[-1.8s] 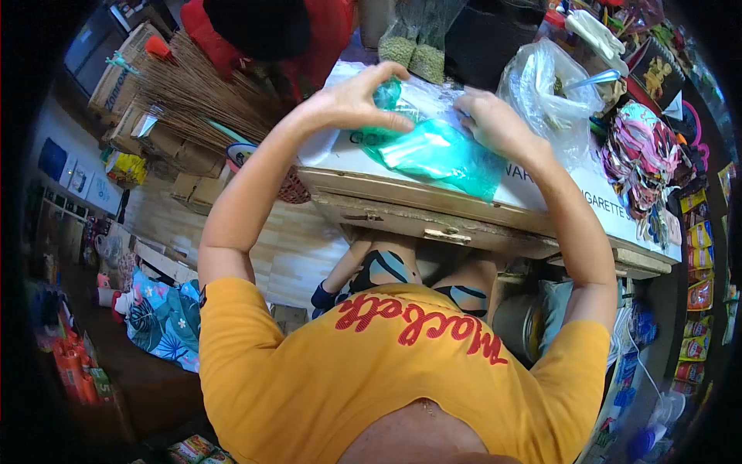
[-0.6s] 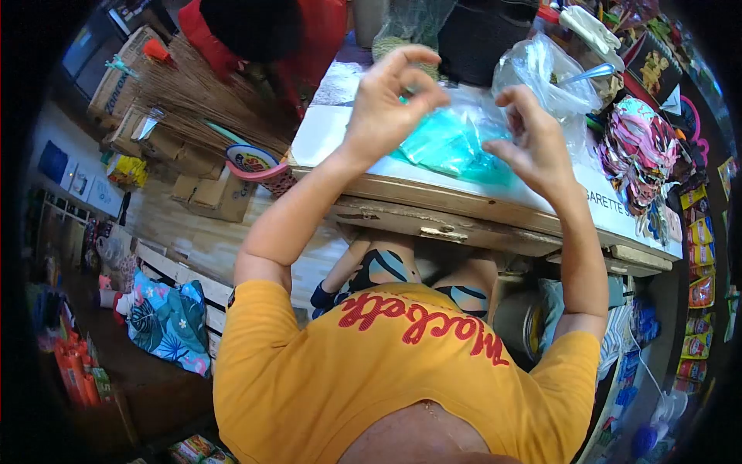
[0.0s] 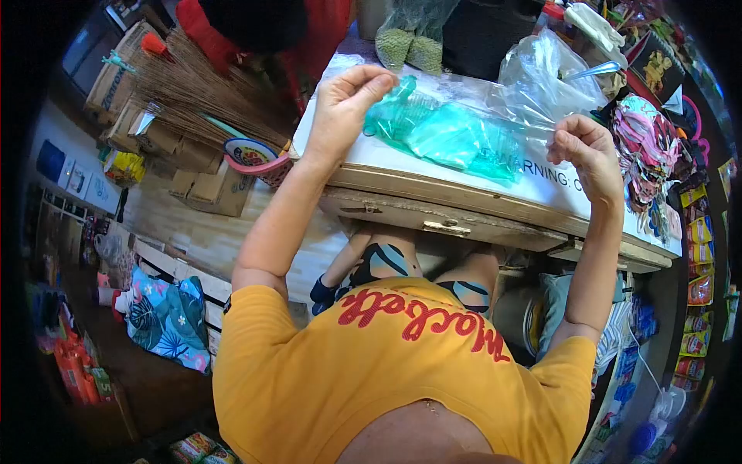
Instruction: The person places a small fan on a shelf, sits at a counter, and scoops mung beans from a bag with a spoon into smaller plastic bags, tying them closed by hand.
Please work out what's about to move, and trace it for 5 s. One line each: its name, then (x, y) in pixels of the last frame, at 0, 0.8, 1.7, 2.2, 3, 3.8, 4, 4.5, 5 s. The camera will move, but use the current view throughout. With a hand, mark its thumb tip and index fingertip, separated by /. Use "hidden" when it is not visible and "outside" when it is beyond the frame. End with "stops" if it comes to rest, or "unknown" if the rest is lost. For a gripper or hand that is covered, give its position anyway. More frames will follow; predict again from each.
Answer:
small clear plastic bag: (475, 107) (491, 133) (462, 93) (474, 84) (490, 70) (484, 64) (482, 65) (493, 94) hidden
metal spoon: (590, 72) (590, 72) (590, 72) (590, 79) (587, 92) (595, 74) (597, 71) (594, 88) (594, 122)
large clear bag of mung beans: (550, 88) (550, 88) (550, 88) (550, 88) (550, 88) (550, 88) (550, 88) (550, 88) (564, 81)
left hand: (388, 79)/(395, 80) (463, 135)/(432, 142) (421, 81)/(453, 73) (532, 81)/(584, 76) (511, 39)/(527, 47) (529, 41)/(533, 43) (530, 48)/(533, 45) (510, 78)/(532, 82) (503, 101)/(533, 102)
right hand: (558, 133)/(556, 134) (426, 163)/(445, 144) (578, 68)/(590, 62) (612, 58)/(613, 46) (611, 87)/(616, 86) (627, 79)/(625, 77) (632, 76)/(630, 75) (624, 85)/(629, 85) (612, 158)/(624, 168)

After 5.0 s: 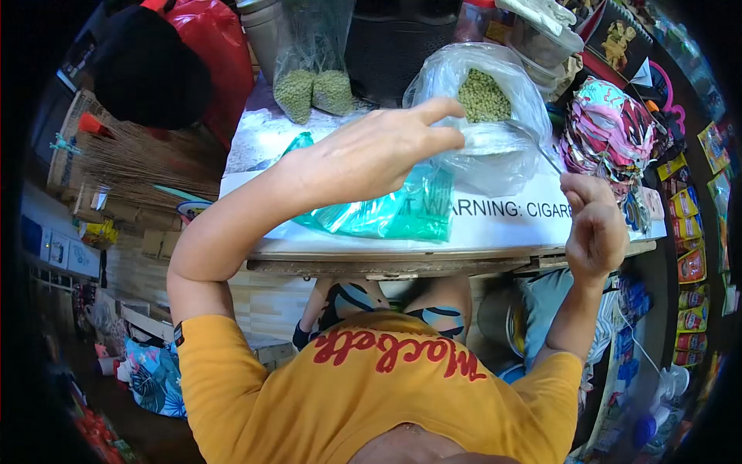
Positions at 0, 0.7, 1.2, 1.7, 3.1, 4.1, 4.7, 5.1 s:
small clear plastic bag: hidden hidden hidden hidden (401, 83) (405, 131) stops
metal spoon: (540, 148) (507, 128) (522, 94) (531, 97) (550, 67) (542, 52) (523, 100) (530, 88)
large clear bag of mung beans: (485, 116) (475, 95) (476, 97) (476, 112) (480, 126) stops
left hand: (412, 149)/(453, 140) (410, 148)/(442, 135) (414, 143)/(448, 130) (450, 95)/(468, 85) (464, 62)/(466, 58) (453, 62)/(455, 63) (457, 68)/(454, 53) (457, 66)/(445, 48)
right hand: (567, 192)/(583, 210) (541, 171)/(569, 186) (572, 100)/(587, 112) (544, 85)/(556, 84) (594, 66)/(595, 67) (619, 50)/(619, 48) (559, 90)/(565, 90) (575, 86)/(578, 85)

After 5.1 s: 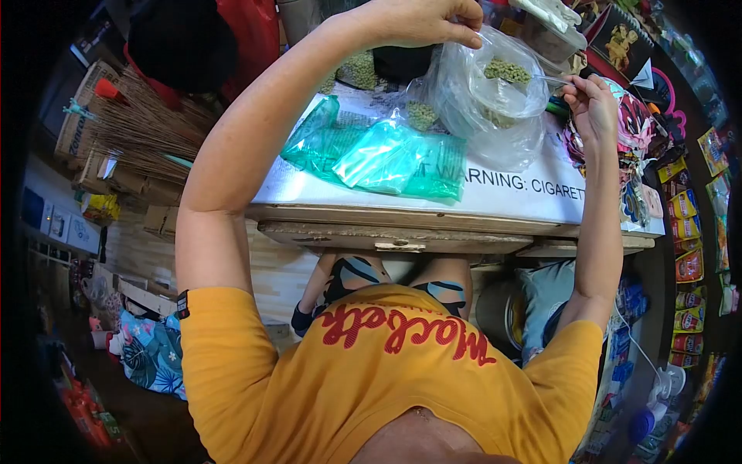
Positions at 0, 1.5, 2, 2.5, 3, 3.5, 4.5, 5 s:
metal spoon: (537, 78) (544, 59) (531, 88) (542, 75) (556, 64) (515, 40) (529, 88) (546, 78)
left hand: (474, 44)/(465, 31) (482, 47)/(477, 37) stops
right hand: (578, 77)/(580, 77) (587, 49)/(590, 49) (560, 77)/(569, 78) (578, 71)/(585, 74) (596, 63)/(601, 64) (547, 24)/(554, 25) (557, 78)/(566, 80) (582, 75)/(590, 79)

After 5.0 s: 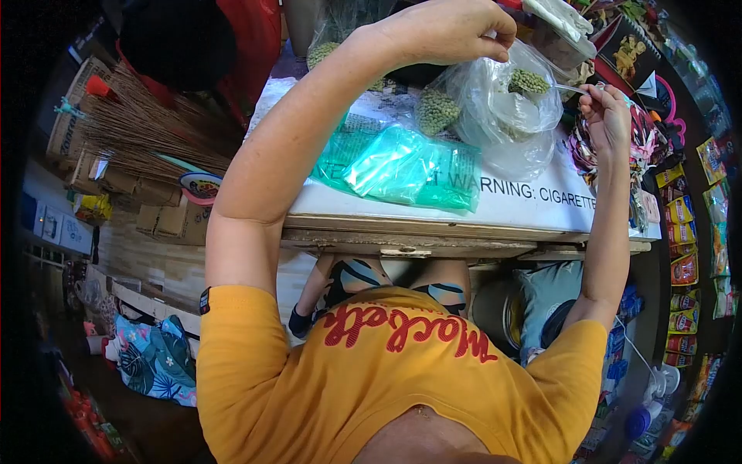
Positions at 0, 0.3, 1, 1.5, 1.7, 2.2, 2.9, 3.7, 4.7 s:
metal spoon: (556, 86) (564, 78) (535, 44) (536, 88) (541, 100) (552, 90) (559, 53) (539, 78) (558, 85)
right hand: (592, 86)/(600, 90) (604, 81)/(611, 85) (588, 42)/(591, 38) (570, 82)/(581, 86) (568, 90)/(580, 94) (588, 87)/(598, 94) (602, 52)/(603, 54) (578, 73)/(585, 77) (597, 85)/(604, 89)

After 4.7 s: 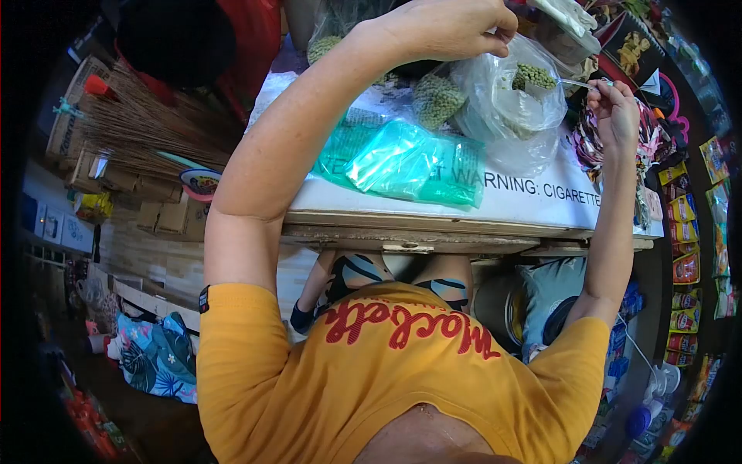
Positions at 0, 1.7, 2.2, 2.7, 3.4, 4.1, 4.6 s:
small clear plastic bag: (443, 92) (360, 61) (370, 87) (362, 61) stops
metal spoon: (562, 80) (571, 46) (568, 71) (559, 95) (587, 147) stops
large clear bag of mung beans: (512, 104) (512, 104) (512, 104) (520, 106) (521, 112) (517, 112) (540, 99)
left hand: (504, 50)/(500, 36) outside outside (523, 65)/(495, 38) (491, 76)/(529, 50) (528, 68)/(502, 33) (531, 40)/(528, 15)
right hand: (601, 81)/(609, 85) (629, 48)/(630, 46) (601, 50)/(602, 44) (557, 72)/(557, 61) (557, 122)/(550, 100) (551, 82)/(562, 64) (578, 57)/(580, 40)

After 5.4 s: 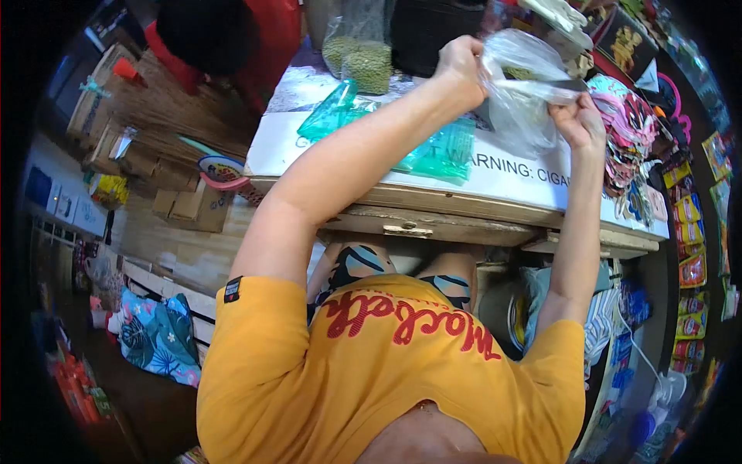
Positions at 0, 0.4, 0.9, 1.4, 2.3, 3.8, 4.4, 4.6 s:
green plastic bag pack: (423, 148) (423, 148) (423, 148) (423, 148) (410, 144) (380, 138) (383, 134) (385, 135)
large clear bag of mung beans: (524, 90) (530, 99) (522, 94) (538, 97) (519, 95) stops
left hand: (482, 47)/(496, 46) (521, 65)/(525, 70) (505, 49)/(497, 41) (534, 72)/(536, 61) (400, 168)/(432, 104) (393, 178)/(406, 100) (416, 174)/(425, 101) (414, 154)/(427, 118)
right hand: (579, 87)/(570, 76) (576, 82)/(561, 79) (549, 78)/(548, 72) (561, 70)/(557, 62) (454, 144)/(456, 136) (410, 154)/(406, 145) (423, 148)/(425, 143) (434, 140)/(437, 132)

